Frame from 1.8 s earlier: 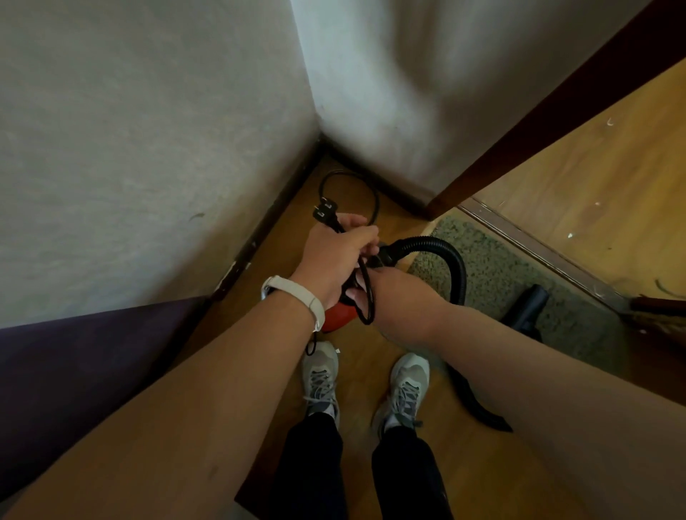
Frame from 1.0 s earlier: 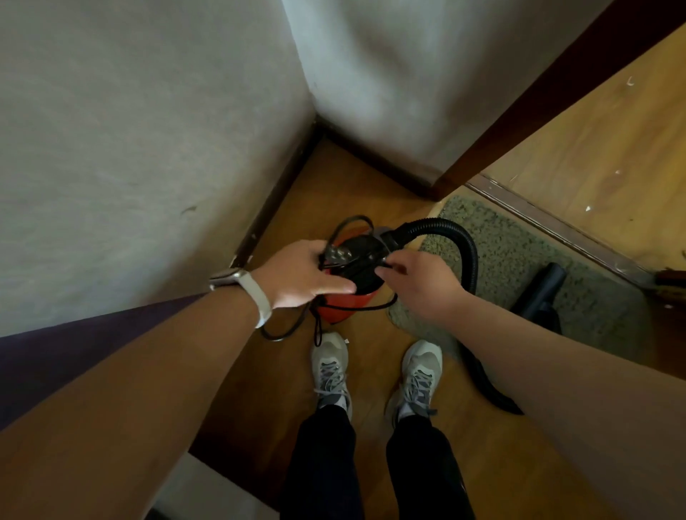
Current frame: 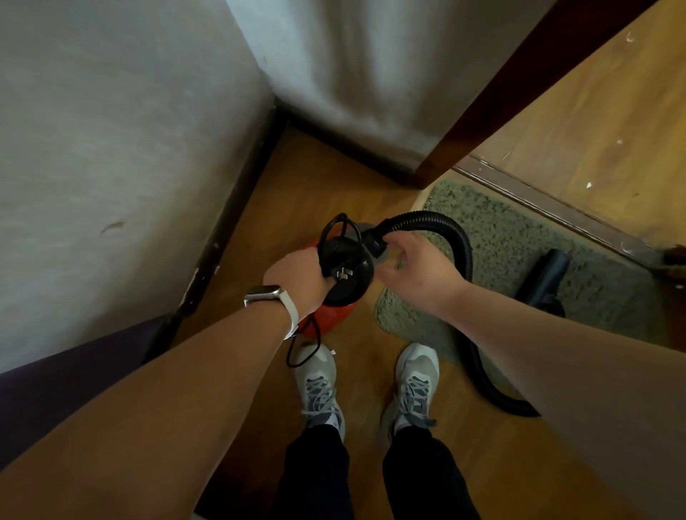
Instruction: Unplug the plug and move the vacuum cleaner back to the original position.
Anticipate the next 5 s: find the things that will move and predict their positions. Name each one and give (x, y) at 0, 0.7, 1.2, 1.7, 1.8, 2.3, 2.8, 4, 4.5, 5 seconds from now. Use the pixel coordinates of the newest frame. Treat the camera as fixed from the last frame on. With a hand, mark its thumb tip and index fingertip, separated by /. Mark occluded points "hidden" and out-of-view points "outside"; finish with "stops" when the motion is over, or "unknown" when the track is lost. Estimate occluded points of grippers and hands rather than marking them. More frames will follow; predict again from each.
red canister vacuum cleaner with black hose: (339, 281) (339, 281) (342, 280) (347, 289) (350, 292) (374, 349) hidden hidden hidden hidden
black power cord with plug: (339, 257) (346, 259) (342, 259) (341, 254) (334, 257) (316, 268) hidden hidden hidden hidden
left hand: (337, 271)/(321, 270) (348, 272)/(340, 262) (347, 275)/(341, 265) (341, 281)/(344, 276) (340, 285)/(342, 280) (346, 334)/(344, 321) unknown
right hand: (375, 262)/(384, 233) (411, 235)/(413, 214) (424, 290)/(432, 283) (432, 311)/(443, 308) (432, 311)/(444, 308) (573, 351)/(609, 295) unknown

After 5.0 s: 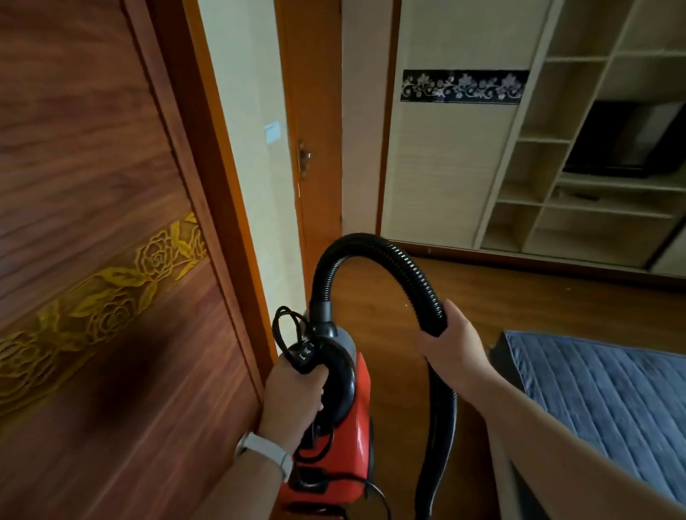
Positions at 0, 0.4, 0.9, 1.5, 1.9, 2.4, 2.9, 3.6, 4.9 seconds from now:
red canister vacuum cleaner with black hose: (333, 416) (325, 319) (364, 262) (371, 211) (374, 192) (417, 177) (470, 166) (521, 163) (660, 160)
black power cord with plug: (296, 343) (315, 268) (356, 228) (365, 184) (376, 173) (419, 159) (473, 150) (534, 151) (677, 148)
left hand: (320, 371)/(321, 377) (327, 290)/(328, 287) (362, 244)/(363, 246) (370, 196)/(370, 192) (378, 182)/(379, 184) (420, 171)/(418, 171) (474, 159)/(474, 158) (530, 158)/(526, 162) (668, 158)/(664, 158)
right hand: (413, 337)/(420, 313) (409, 275)/(415, 259) (426, 233)/(432, 223) (422, 189)/(428, 180) (420, 171)/(426, 163) (458, 166)/(463, 158) (511, 159)/(516, 152) (566, 160)/(571, 153) outside

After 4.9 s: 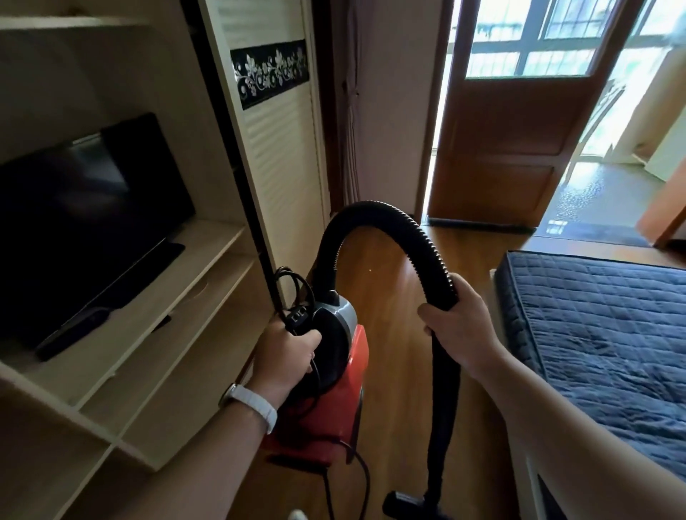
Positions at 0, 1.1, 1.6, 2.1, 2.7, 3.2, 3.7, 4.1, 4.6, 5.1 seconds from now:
red canister vacuum cleaner with black hose: (325, 381) (354, 210) (407, 172) (420, 156) (436, 134) (480, 126) (512, 118) (533, 113) (562, 108) (620, 106)
black power cord with plug: (295, 306) (351, 181) (400, 148) (421, 138) (444, 119) (486, 113) (520, 105) (546, 104) (576, 101) (634, 98)
left hand: (310, 340)/(308, 351) (356, 197)/(355, 198) (404, 164)/(404, 164) (423, 150)/(422, 151) (444, 127)/(444, 127) (486, 121)/(488, 119) (519, 113)/(522, 111) (544, 110)/(548, 108) (572, 107)/(575, 105) (628, 106)/(631, 104)
right hand: (421, 313)/(429, 299) (410, 181)/(416, 173) (454, 149)/(460, 140) (466, 135)/(470, 127) (482, 120)/(487, 116) (522, 113)/(526, 109) (553, 101)/(559, 101) (577, 102)/(580, 98) (603, 98)/(607, 95) (665, 100)/(670, 97)

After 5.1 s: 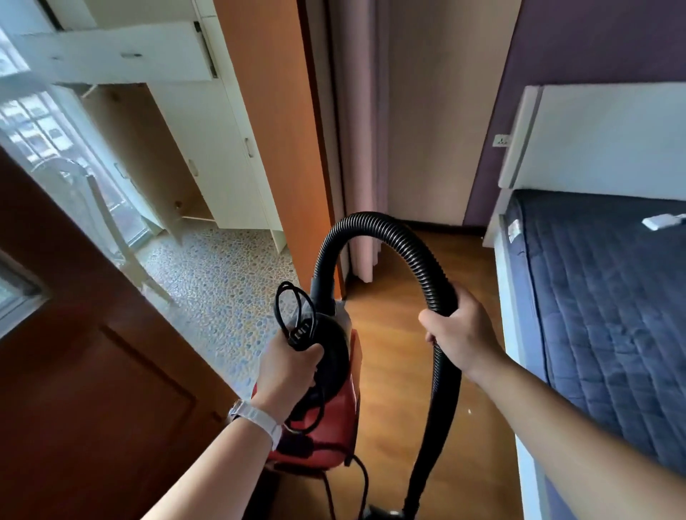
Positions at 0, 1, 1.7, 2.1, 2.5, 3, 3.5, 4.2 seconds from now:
red canister vacuum cleaner with black hose: (324, 388) (371, 199) (423, 164) (451, 140) (450, 143) (445, 144) (455, 170) (457, 212)
black power cord with plug: (297, 319) (368, 169) (420, 143) (439, 121) (442, 131) (440, 141) (446, 172) (450, 211)
left hand: (314, 351)/(314, 342) (373, 187)/(375, 179) (424, 154)/(425, 150) (444, 133)/(445, 131) (446, 140)/(446, 138) (445, 148)/(444, 148) (450, 178)/(451, 176) (454, 216)/(453, 213)
right hand: (423, 316)/(429, 307) (443, 170)/(447, 162) (483, 139)/(487, 134) (499, 121)/(502, 114) (497, 124)/(500, 118) (489, 127)/(491, 121) (487, 156)/(489, 150) (490, 204)/(493, 201)

